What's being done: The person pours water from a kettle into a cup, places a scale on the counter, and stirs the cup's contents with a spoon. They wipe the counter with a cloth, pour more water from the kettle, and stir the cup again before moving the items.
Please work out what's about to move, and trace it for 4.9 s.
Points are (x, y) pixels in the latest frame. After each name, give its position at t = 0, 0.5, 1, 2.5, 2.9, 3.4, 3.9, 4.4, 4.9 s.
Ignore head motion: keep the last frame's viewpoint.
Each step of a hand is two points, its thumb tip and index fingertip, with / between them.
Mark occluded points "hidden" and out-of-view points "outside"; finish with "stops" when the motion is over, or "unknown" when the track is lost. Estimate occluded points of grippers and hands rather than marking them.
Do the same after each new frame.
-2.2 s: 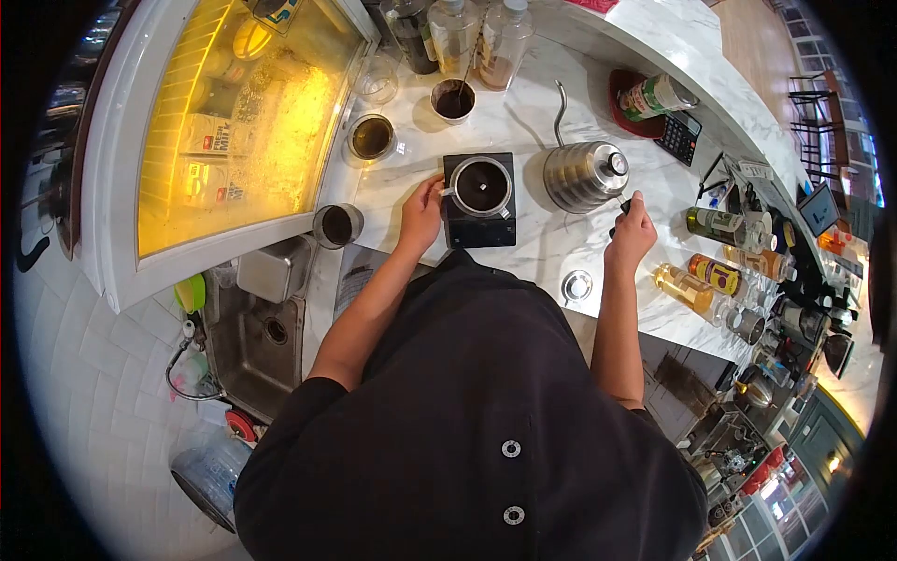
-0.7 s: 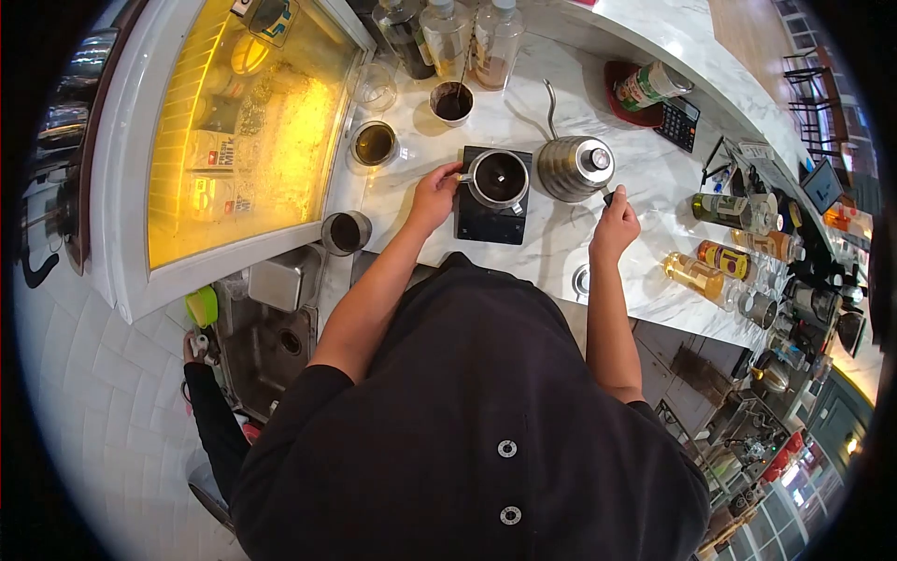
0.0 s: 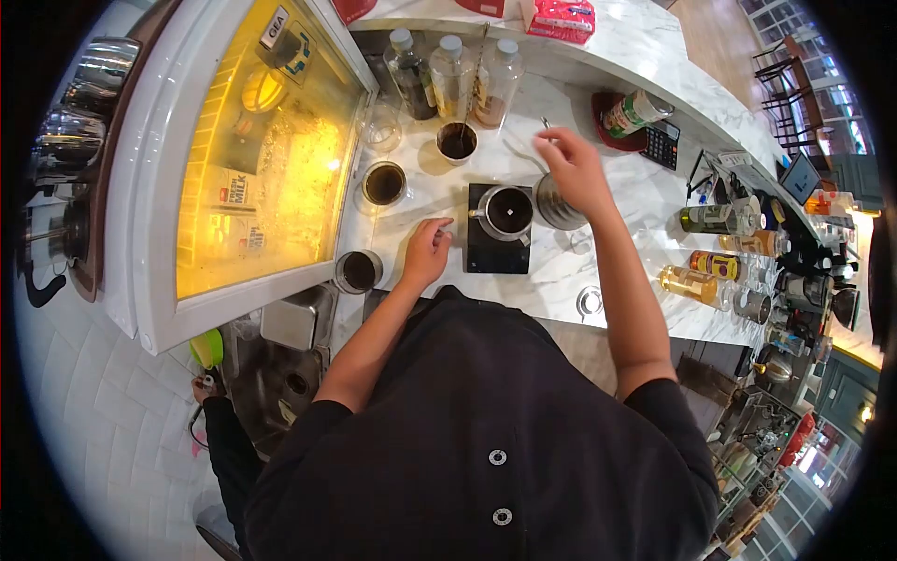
long twisted bar spoon: (467, 115) (477, 90) (474, 93) (578, 222) (576, 229) (559, 244) (563, 247) (570, 248) (569, 251)
left hand: (449, 235)/(451, 222) (448, 237)/(449, 223) (449, 237)/(450, 221) (464, 227)/(458, 202) (471, 219)/(470, 203) stops
right hand: (538, 144)/(540, 141) (456, 115)/(458, 125) (460, 117)/(464, 123) (536, 218)/(537, 212) (541, 227)/(542, 224) (529, 228)/(532, 221) (532, 228)/(535, 220) (540, 228)/(540, 220) (539, 232)/(539, 225)

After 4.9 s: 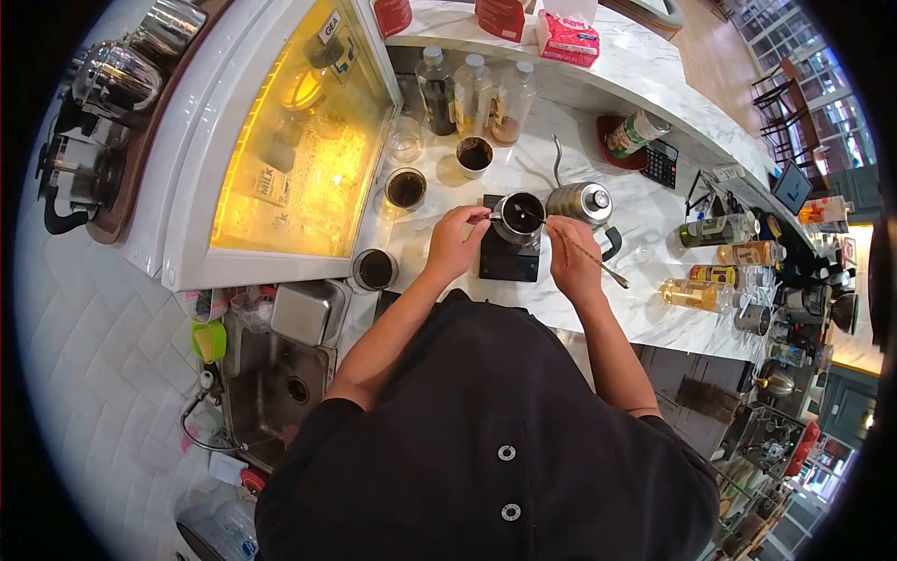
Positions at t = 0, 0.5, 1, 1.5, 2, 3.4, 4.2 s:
long twisted bar spoon: (577, 247) (575, 244) (578, 235) (587, 237) (579, 235) (563, 261) (553, 282)
right hand: (551, 229)/(551, 222) (547, 224)/(546, 217) (551, 217)/(550, 212) (558, 222)/(556, 215) (544, 220)/(542, 213) (534, 240)/(536, 231) (532, 253)/(529, 244)

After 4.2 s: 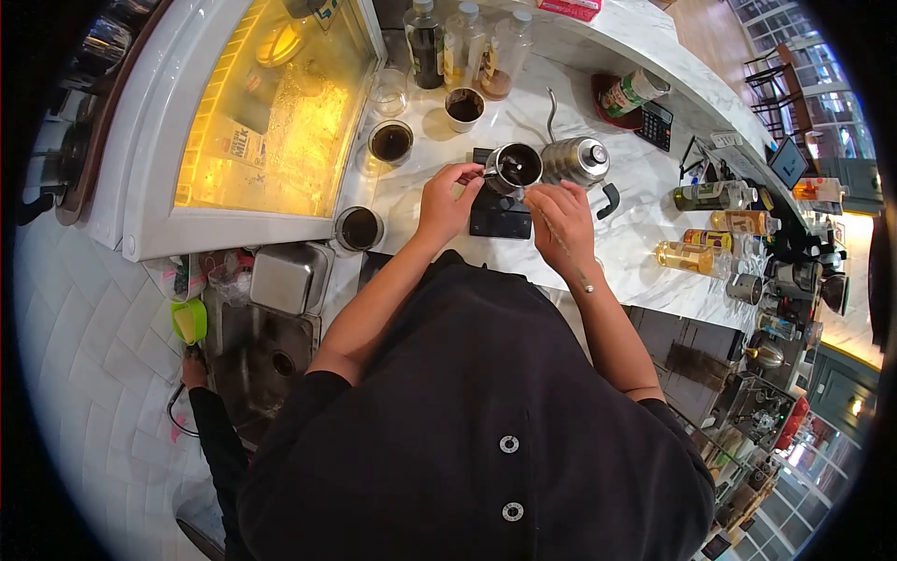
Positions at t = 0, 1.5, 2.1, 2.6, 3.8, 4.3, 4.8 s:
long twisted bar spoon: (555, 236) (571, 219) (570, 172) (566, 183) (593, 195) (589, 196) (581, 218)
right hand: (531, 205)/(528, 195) (534, 196)/(534, 188) (535, 165)/(536, 159) (528, 172)/(529, 168) (553, 189)/(550, 181) (550, 186)/(548, 177) (549, 196)/(547, 187)

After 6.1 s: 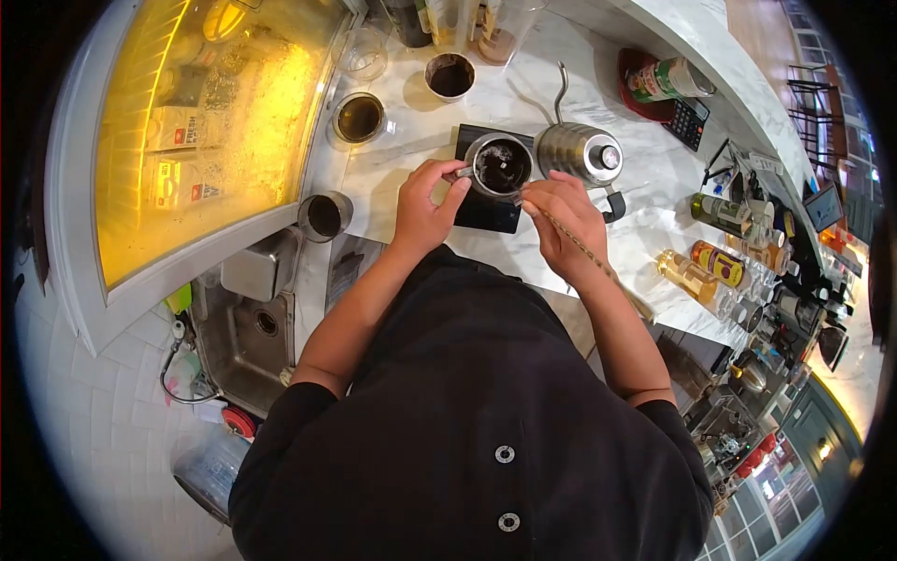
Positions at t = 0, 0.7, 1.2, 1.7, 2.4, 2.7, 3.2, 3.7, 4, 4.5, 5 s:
long twisted bar spoon: (575, 241) (573, 235) (609, 214) (592, 199) (617, 160) (616, 152) (573, 249) (515, 282) (536, 274) (579, 283) (580, 206)
right hand: (523, 207)/(527, 198) (514, 201)/(519, 193) (546, 183)/(548, 176) (543, 178)/(542, 177) (563, 159)/(556, 161) (566, 153)/(560, 154) (526, 214)/(524, 205) (500, 241)/(500, 226) (507, 233)/(504, 221) (525, 232)/(520, 219) (530, 187)/(522, 179)

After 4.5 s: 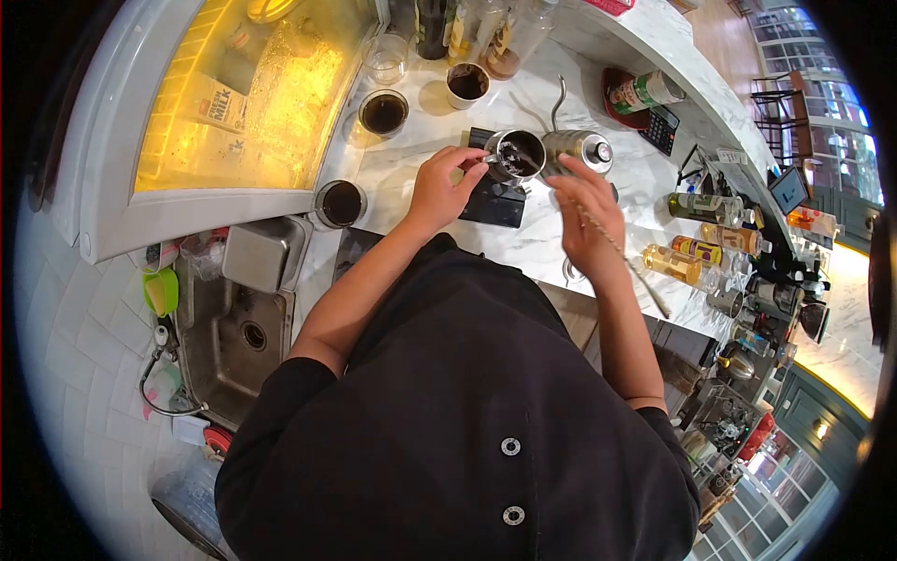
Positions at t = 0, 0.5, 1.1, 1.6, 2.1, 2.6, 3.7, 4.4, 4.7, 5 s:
long twisted bar spoon: (603, 233) (595, 174) (595, 173) (598, 174) (597, 179) (614, 182) (635, 183) (626, 179) (628, 184) (647, 192)
left hand: (484, 169)/(483, 156) (483, 167)/(482, 155) (481, 168)/(481, 155) (481, 169)/(482, 156) (482, 170)/(482, 153) (492, 160)/(485, 156) (492, 157)/(488, 156) (488, 165)/(483, 158) (485, 167)/(479, 154) (469, 188)/(462, 167)
right hand: (553, 195)/(551, 181) (553, 161)/(546, 155) (549, 159)/(544, 151) (553, 161)/(548, 153) (555, 162)/(549, 155) (567, 159)/(557, 158) (587, 158)/(568, 157) (585, 158)/(570, 155) (588, 162)/(573, 162) (607, 166)/(590, 163)

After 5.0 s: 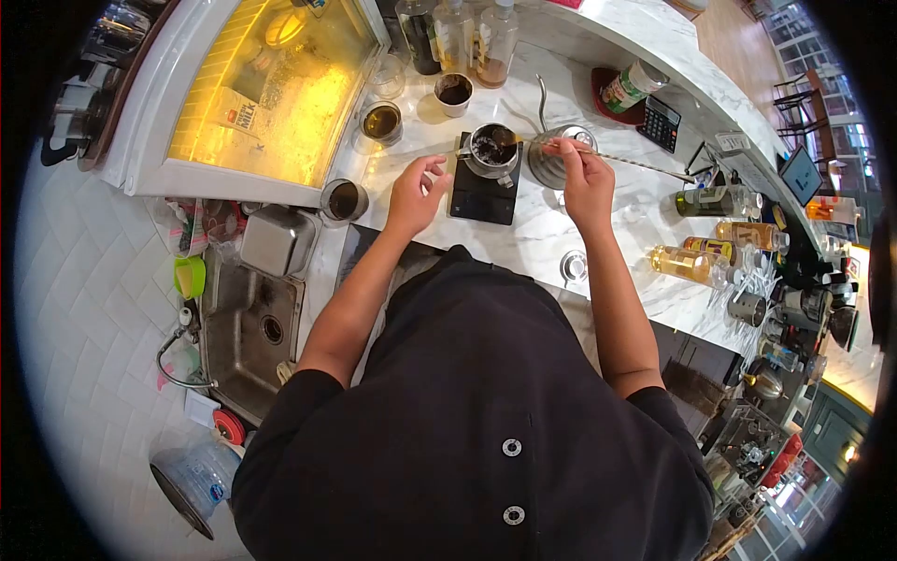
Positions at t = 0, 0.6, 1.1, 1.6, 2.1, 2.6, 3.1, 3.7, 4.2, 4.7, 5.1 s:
long twisted bar spoon: (603, 157) (608, 139) (489, 47) (474, 50) (473, 44) (461, 60) stops
glass of dark coffee: (345, 201) (345, 201) (345, 201) (345, 201) (345, 201) (345, 201) (345, 201) (345, 201) (345, 200) (347, 200) (350, 179)
left hand: (449, 180)/(444, 162) (440, 218)/(437, 201) (408, 214)/(408, 202) (394, 200)/(398, 187) (396, 195)/(399, 183) (436, 174)/(435, 152) (451, 178)/(445, 154) (376, 269)/(369, 257) (330, 245)/(326, 231) (329, 242)/(332, 226) (342, 231)/(346, 216)
right hand: (567, 143)/(554, 144) (604, 131)/(585, 130) (491, 42)/(491, 51) (464, 63)/(469, 74) (469, 63)/(478, 73) (540, 153)/(535, 158) (512, 184)/(511, 180) (461, 223)/(460, 209) (349, 223)/(342, 176) (342, 222)/(325, 178) (337, 204)/(328, 149)

